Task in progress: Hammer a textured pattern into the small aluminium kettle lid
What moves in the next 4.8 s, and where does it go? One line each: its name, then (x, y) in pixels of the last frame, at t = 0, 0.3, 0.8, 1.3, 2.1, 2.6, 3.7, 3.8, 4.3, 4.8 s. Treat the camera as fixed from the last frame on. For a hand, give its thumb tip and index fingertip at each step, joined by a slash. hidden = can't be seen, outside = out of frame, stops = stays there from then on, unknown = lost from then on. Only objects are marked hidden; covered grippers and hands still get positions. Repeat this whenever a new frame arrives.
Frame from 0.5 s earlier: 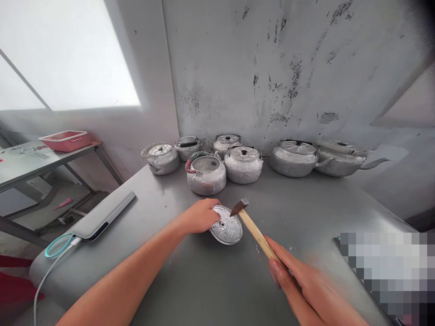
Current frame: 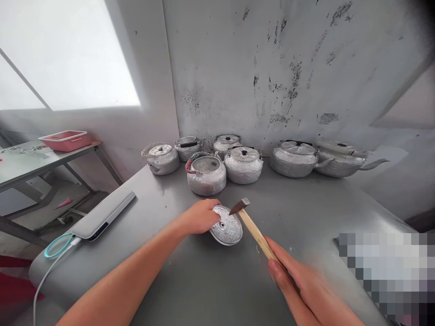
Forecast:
small round aluminium kettle lid: (226, 225) (226, 227) (228, 228) (231, 231) (231, 230) (230, 230) (229, 226) (227, 221) (225, 215) (225, 219)
wooden-handled hammer: (265, 245) (271, 242) (268, 249) (271, 253) (270, 253) (270, 251) (293, 238) (284, 237) (272, 245) (271, 246)
left hand: (218, 219)/(223, 215) (217, 219)/(223, 214) (215, 217)/(224, 214) (226, 231)/(226, 217) (228, 232)/(235, 216) (228, 231)/(235, 213) (225, 226)/(224, 214) (224, 221)/(219, 208) (219, 209)/(217, 215) (221, 217)/(218, 219)
right hand: (270, 266)/(254, 242) (279, 262)/(262, 237) (273, 271)/(258, 249) (278, 272)/(261, 246) (274, 269)/(259, 242) (271, 263)/(257, 237) (286, 237)/(293, 271) (279, 236)/(286, 263) (271, 250)/(270, 263) (269, 250)/(264, 260)

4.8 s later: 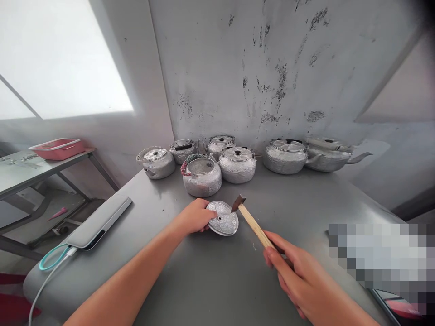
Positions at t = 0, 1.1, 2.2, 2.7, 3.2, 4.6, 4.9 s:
small round aluminium kettle lid: (222, 218) (221, 220) (221, 222) (219, 228) (217, 216) (217, 220) (217, 221)
wooden-handled hammer: (266, 242) (261, 241) (257, 242) (261, 241) (257, 245) stops
left hand: (217, 217)/(215, 219) (217, 218)/(214, 217) (216, 220)/(211, 217) (215, 225)/(215, 225) (214, 214)/(212, 211) (215, 219)/(213, 208) (214, 219)/(215, 209)
right hand: (263, 246)/(260, 256) (258, 243)/(252, 247) (255, 246)/(242, 234) (260, 249)/(246, 234) (256, 251)/(240, 240) (255, 248)/(257, 270) (256, 246)/(263, 273)

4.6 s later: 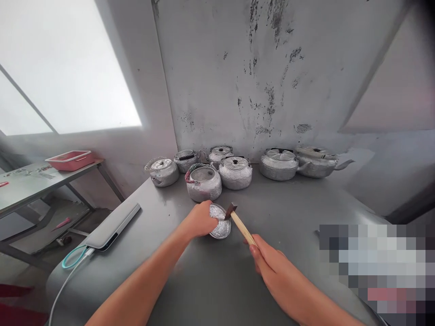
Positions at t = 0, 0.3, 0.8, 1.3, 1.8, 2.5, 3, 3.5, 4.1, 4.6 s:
left hand: (216, 221)/(215, 212) (216, 221)/(216, 212) (216, 220)/(221, 206) (214, 221)/(222, 206) (214, 222)/(221, 207) (215, 222)/(217, 208) (212, 217)/(213, 210) (214, 219)/(213, 212) stops
right hand: (251, 244)/(253, 264) (252, 242)/(258, 265) (254, 244)/(256, 262) (252, 246)/(250, 260) (250, 245)/(248, 256) (248, 241)/(245, 248) (247, 247)/(238, 234) (248, 241)/(241, 229) (246, 240)/(237, 229) (245, 242)/(237, 227)

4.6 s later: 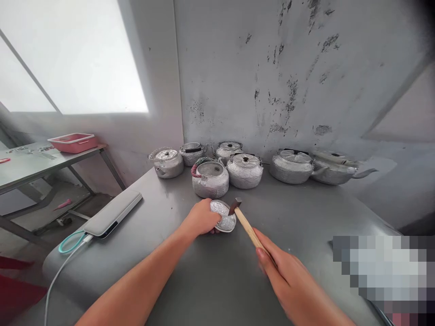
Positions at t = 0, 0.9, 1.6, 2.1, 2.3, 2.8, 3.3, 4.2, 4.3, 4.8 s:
left hand: (220, 218)/(218, 212) (220, 219)/(218, 212) (219, 215)/(219, 204) (220, 217)/(220, 205) (220, 218)/(221, 206) (220, 217)/(221, 205) (220, 217)/(221, 206) (219, 217)/(221, 206) (219, 217)/(220, 207) (220, 215)/(219, 200)

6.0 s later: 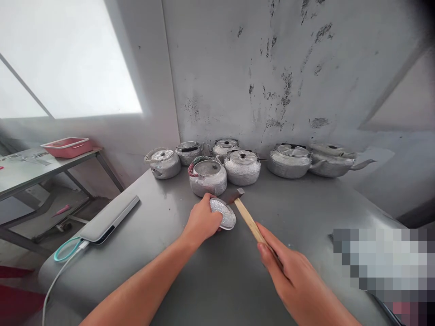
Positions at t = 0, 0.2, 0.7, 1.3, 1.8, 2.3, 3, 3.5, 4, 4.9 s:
small round aluminium kettle lid: (222, 214) (223, 214) (222, 213) (223, 213) (224, 214) (232, 208) (256, 231) (257, 222) (256, 222) (253, 216)
wooden-handled hammer: (260, 238) (259, 239) (257, 242) (260, 239) (290, 231) (288, 243) (304, 254) (304, 251) (299, 248) (301, 248)
left hand: (218, 218)/(218, 203) (218, 218)/(218, 202) (218, 217)/(218, 202) (218, 217)/(218, 202) (219, 214)/(224, 197) (223, 213)/(233, 209) (251, 247)/(271, 222) (260, 246)/(247, 192) (243, 206)/(243, 200) (250, 236)/(255, 235)
right hand: (257, 245)/(246, 226) (256, 244)/(246, 227) (257, 246)/(246, 229) (257, 245)/(244, 228) (282, 227)/(271, 222) (273, 233)/(271, 239) (275, 241)/(273, 237) (272, 238)/(276, 231) (269, 237)/(271, 233) (279, 227)/(275, 232)

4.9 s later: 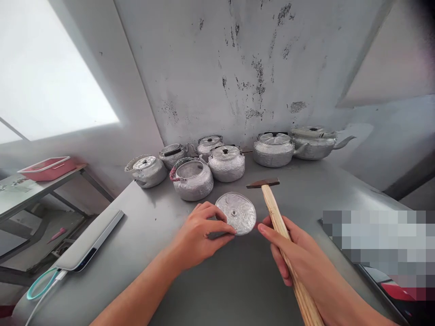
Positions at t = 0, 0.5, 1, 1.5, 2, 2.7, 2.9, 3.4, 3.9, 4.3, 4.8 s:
small round aluminium kettle lid: (235, 214) (242, 238) (226, 235) (213, 223) (215, 225) (215, 225) (214, 225) (214, 224) stops
wooden-handled hammer: (285, 240) (283, 246) (284, 241) (256, 238) (254, 238) (252, 236) (250, 239) (252, 239) (252, 239) (255, 244) (249, 247)
left hand: (234, 235)/(239, 234) (233, 231)/(232, 202) (218, 231)/(228, 211) (204, 219)/(207, 219) (204, 222)/(208, 221) (205, 220)/(208, 220) (203, 220)/(208, 221) (203, 219)/(207, 220) (203, 219)/(206, 220) (201, 216)/(207, 216) (211, 224)/(217, 215)
right hand: (260, 221)/(260, 227) (253, 228)/(258, 228) (261, 222)/(260, 226) (253, 242)/(265, 263) (252, 241)/(257, 263) (252, 244)/(256, 261) (251, 245)/(259, 268) (253, 246)/(261, 269) (254, 248)/(262, 270) (253, 253)/(261, 272) (249, 245)/(251, 275)

